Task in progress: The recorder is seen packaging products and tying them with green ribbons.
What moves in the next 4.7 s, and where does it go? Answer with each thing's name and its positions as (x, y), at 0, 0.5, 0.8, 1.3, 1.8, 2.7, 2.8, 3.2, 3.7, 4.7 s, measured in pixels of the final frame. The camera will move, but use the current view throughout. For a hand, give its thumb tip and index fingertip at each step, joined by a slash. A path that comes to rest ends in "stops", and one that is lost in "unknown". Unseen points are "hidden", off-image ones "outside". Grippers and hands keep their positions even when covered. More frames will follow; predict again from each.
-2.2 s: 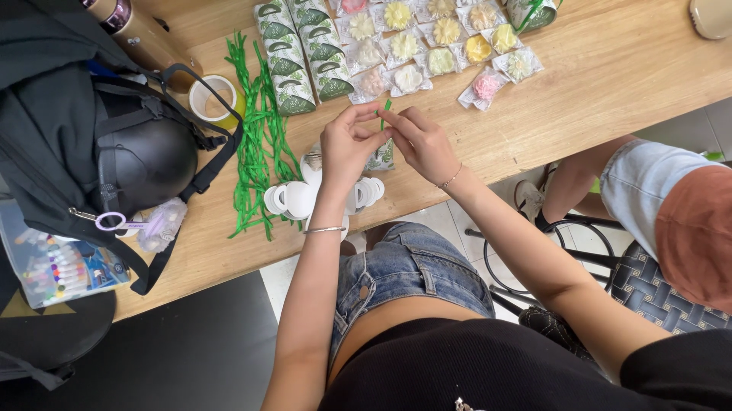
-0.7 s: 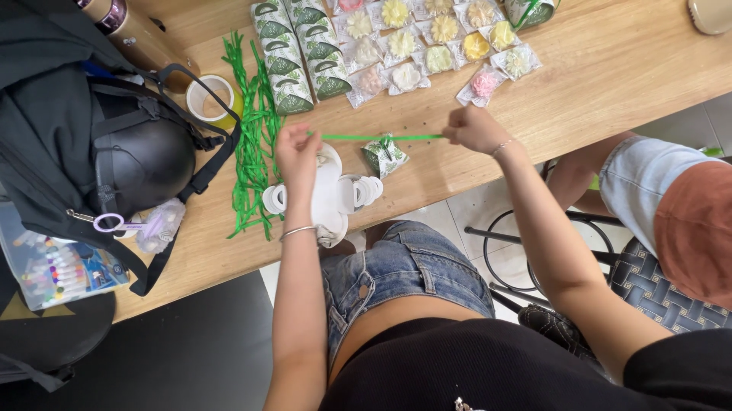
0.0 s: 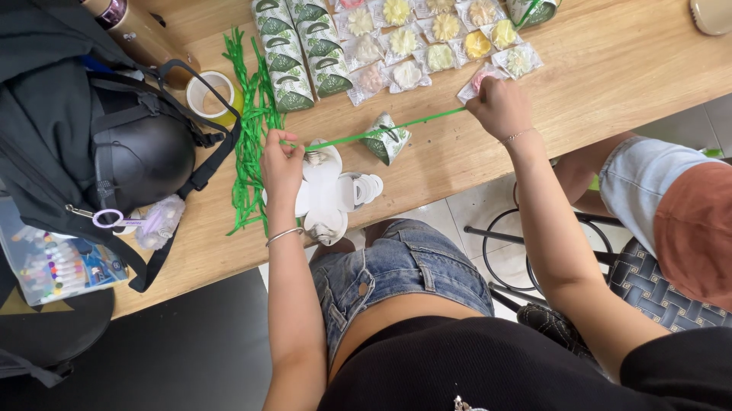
green and white leaf-print gift box: (385, 140) (390, 147) (392, 149) (389, 154) (387, 156) (389, 162) stops
green ribbon: (383, 131) (391, 135) (393, 137) (392, 143) (398, 144) (392, 137) (392, 138) (394, 140) (389, 141) (391, 148)
left hand: (302, 148)/(292, 139) (322, 138)/(319, 130) (385, 145)/(386, 129) (379, 149)/(374, 151) (382, 136)/(386, 136) (388, 142)/(381, 133) (388, 143)/(383, 133) (390, 143)/(387, 138) (385, 143)/(381, 133) (384, 148)/(383, 143)
right hand: (472, 100)/(483, 100) (475, 95)/(486, 87) (401, 143)/(402, 120) (405, 138)/(409, 142) (405, 128)/(397, 135) (399, 139)/(394, 132) (399, 139)/(395, 132) (395, 144)/(395, 133) (393, 149)/(391, 134) (396, 134)/(393, 133)

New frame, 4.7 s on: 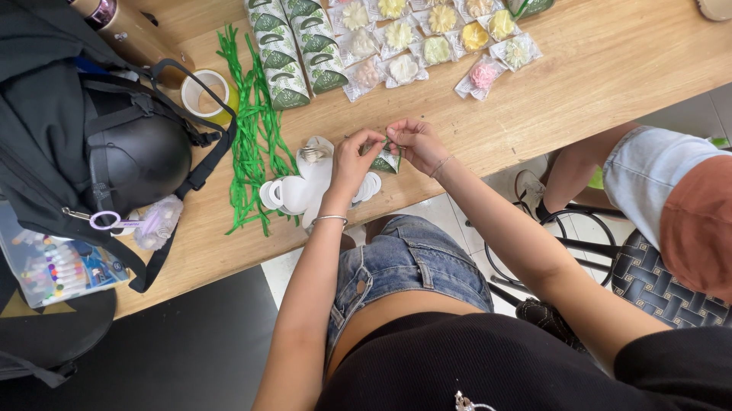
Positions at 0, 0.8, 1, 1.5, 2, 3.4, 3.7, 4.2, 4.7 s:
left hand: (381, 144)/(380, 139) (380, 146)/(375, 139) (380, 145)/(374, 139) (385, 146)/(375, 136) (390, 152)/(369, 137) (404, 164)/(397, 164) (407, 165)/(403, 167) (390, 163)/(376, 148) (388, 155)/(376, 146)
right hand: (392, 130)/(390, 129) (392, 128)/(391, 131) (390, 131)/(386, 131) (384, 136)/(387, 141) (382, 137)/(386, 142) (356, 132)/(361, 130) (355, 135)/(360, 135) (378, 132)/(378, 130) (396, 162)/(394, 149)

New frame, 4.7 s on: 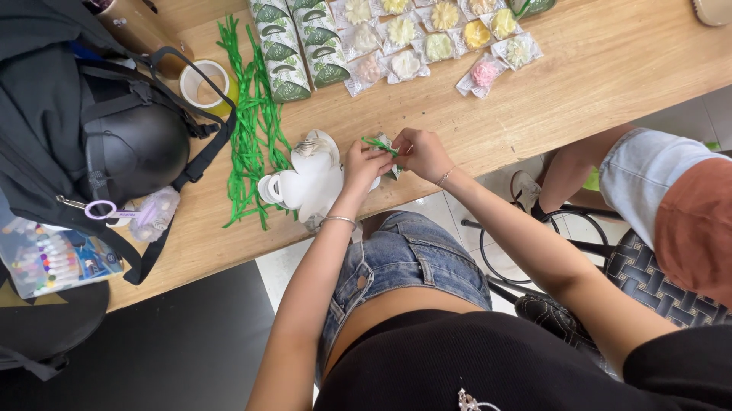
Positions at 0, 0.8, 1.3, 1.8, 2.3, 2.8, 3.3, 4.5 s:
green and white leaf-print gift box: (384, 156) (386, 155) (397, 159) (399, 157) (400, 160) (403, 161) (405, 161) (398, 150)
green ribbon: (381, 145) (391, 142) (397, 150) (400, 155) (400, 149) (406, 150) (405, 151) (397, 149)
left hand: (388, 154)/(376, 145) (393, 153)/(377, 140) (401, 157)/(383, 148) (410, 157)/(404, 152) (407, 160)/(385, 141) (398, 159)/(387, 141) (390, 167)/(386, 163) (387, 156)/(383, 155)
right hand: (397, 162)/(395, 149) (411, 153)/(405, 139) (420, 146)/(417, 134) (412, 137)/(413, 125) (413, 139)/(416, 130) (420, 134)/(423, 129) (422, 136)/(425, 131) (409, 160)/(416, 158)

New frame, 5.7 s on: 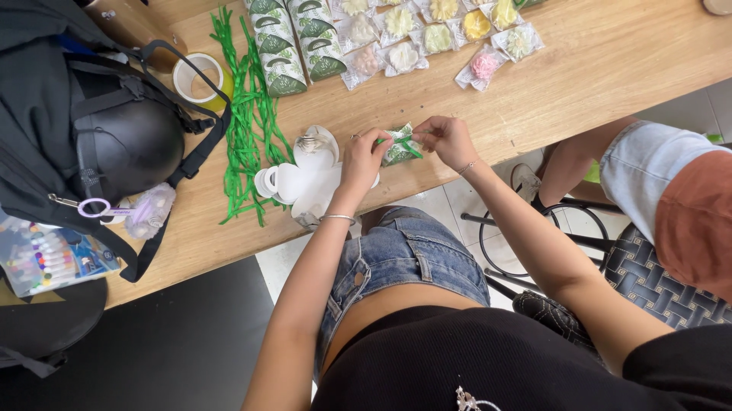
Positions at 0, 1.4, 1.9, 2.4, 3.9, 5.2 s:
green and white leaf-print gift box: (399, 147) (429, 127) outside outside outside outside
green ribbon: (403, 142) (434, 122) outside outside outside outside
left hand: (391, 141)/(388, 139) (374, 161)/(372, 144) (365, 172)/(364, 167) (360, 177)/(361, 169) (293, 178)/(290, 172) (363, 116)/(356, 106)
right hand: (414, 139)/(415, 135) (439, 126)/(437, 118) outside outside (343, 45)/(334, 42) (364, 105)/(353, 110)

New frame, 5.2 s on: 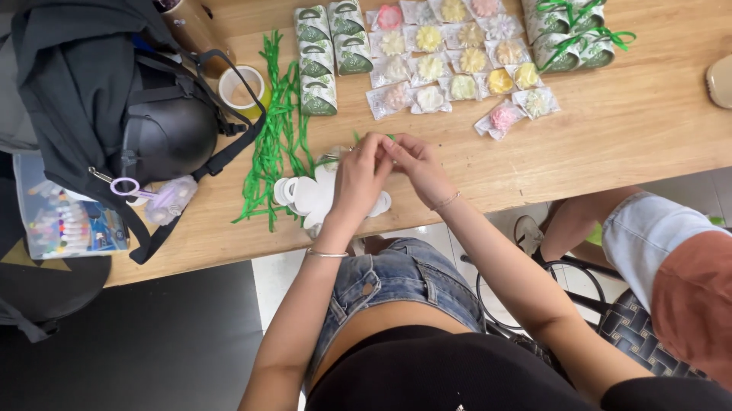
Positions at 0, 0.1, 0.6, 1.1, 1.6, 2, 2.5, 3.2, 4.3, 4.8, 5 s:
green and white leaf-print gift box: hidden hidden (401, 152) (401, 152) (401, 152) (401, 152) (414, 163) (419, 166) (416, 152) (429, 166) (429, 166)
green ribbon: (359, 139) (356, 147) (438, 137) (457, 152) (456, 158) (449, 182) (429, 212) (434, 211) (442, 134) (441, 144) (434, 153)
left hand: (387, 154)/(383, 144) (396, 159)/(391, 147) (402, 191)/(399, 187) (402, 218)/(403, 218) (392, 229)/(394, 230) (425, 166)/(421, 167) (413, 164)/(409, 157) (413, 161)/(408, 160) (427, 119)/(428, 102) (436, 114)/(437, 109) (442, 127)/(444, 121)
right hand: (390, 144)/(378, 146) (396, 145)/(385, 147) (466, 102)/(455, 104) (504, 93)/(490, 91) (505, 91)/(490, 89) (462, 118)/(458, 112) (419, 160)/(423, 162) (425, 170)/(421, 167) (491, 126)/(468, 107) (463, 114)/(450, 130) (443, 131)/(442, 145)

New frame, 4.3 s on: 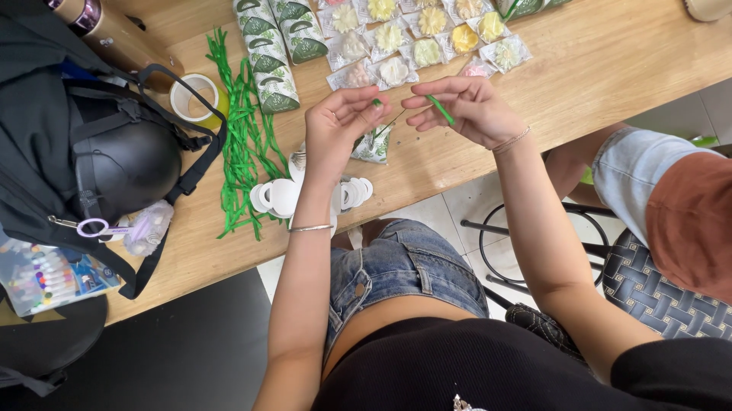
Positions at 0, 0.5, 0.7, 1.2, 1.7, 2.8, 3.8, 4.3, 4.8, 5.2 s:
green and white leaf-print gift box: (373, 144) (389, 156) (389, 156) (389, 156) (389, 156) (389, 156) (384, 126) (374, 118) (375, 118) (376, 136)
green ribbon: (395, 121) (396, 132) (391, 142) (381, 123) (383, 124) (386, 130) (381, 117) (375, 108) (379, 119) (376, 124)
left hand: (376, 108)/(375, 90) (384, 102)/(386, 96) (394, 114)/(396, 107) (378, 114)/(364, 102) (381, 121)/(367, 107) (297, 134)/(285, 129) (270, 140)/(264, 137) (354, 125)/(344, 90) (368, 123)/(369, 110) (371, 128)/(371, 117)
right hand: (443, 105)/(417, 89) (413, 97)/(404, 116) (397, 118)/(400, 132) (385, 123)/(380, 98) (392, 120)/(391, 114) (474, 96)/(477, 100) (506, 85)/(512, 84) (416, 110)/(422, 83) (377, 132)/(383, 117) (386, 131)/(389, 129)

